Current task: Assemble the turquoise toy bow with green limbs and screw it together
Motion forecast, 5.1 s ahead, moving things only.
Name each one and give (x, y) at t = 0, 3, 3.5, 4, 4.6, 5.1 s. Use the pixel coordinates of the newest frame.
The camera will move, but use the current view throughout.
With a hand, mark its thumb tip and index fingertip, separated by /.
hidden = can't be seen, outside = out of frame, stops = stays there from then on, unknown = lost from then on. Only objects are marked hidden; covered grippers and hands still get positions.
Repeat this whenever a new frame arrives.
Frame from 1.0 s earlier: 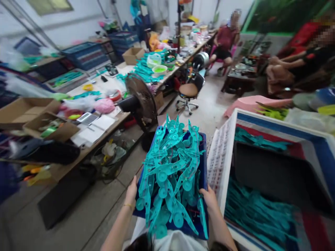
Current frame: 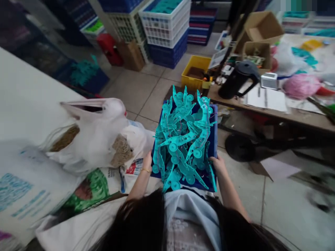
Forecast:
blue tray of turquoise bow parts: (184, 144) (72, 18) (60, 15) (67, 9) outside outside
right hand: (209, 158)/(209, 154) (74, 10)/(77, 13) (66, 10)/(68, 12) (71, 4)/(74, 7) outside outside

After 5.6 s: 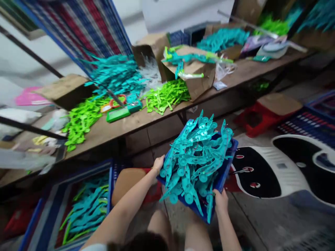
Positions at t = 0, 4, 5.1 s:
blue tray of turquoise bow parts: (198, 164) (203, 145) (203, 145)
left hand: (164, 155)/(164, 158) (96, 147)/(95, 152) (118, 130)/(118, 127)
right hand: (213, 188)/(214, 187) (84, 114)/(87, 113) (191, 137)/(195, 139)

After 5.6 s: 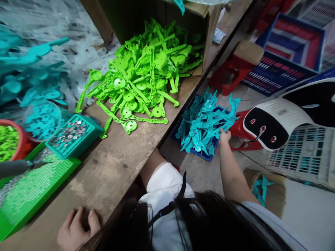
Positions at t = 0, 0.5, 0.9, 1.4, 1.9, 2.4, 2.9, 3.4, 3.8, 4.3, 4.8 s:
turquoise toy bow body with wires: (228, 119) (250, 96) (58, 198) outside outside outside outside outside outside outside outside
right hand: (222, 126)/(223, 127) (229, 137)/(231, 133) (142, 229)/(144, 211) (73, 141)/(78, 137) (55, 225)/(59, 220) (50, 192)/(53, 188) (59, 197)/(52, 197) (59, 167)/(62, 164) (43, 195)/(38, 192) (55, 152)/(60, 149) (52, 182)/(62, 170)

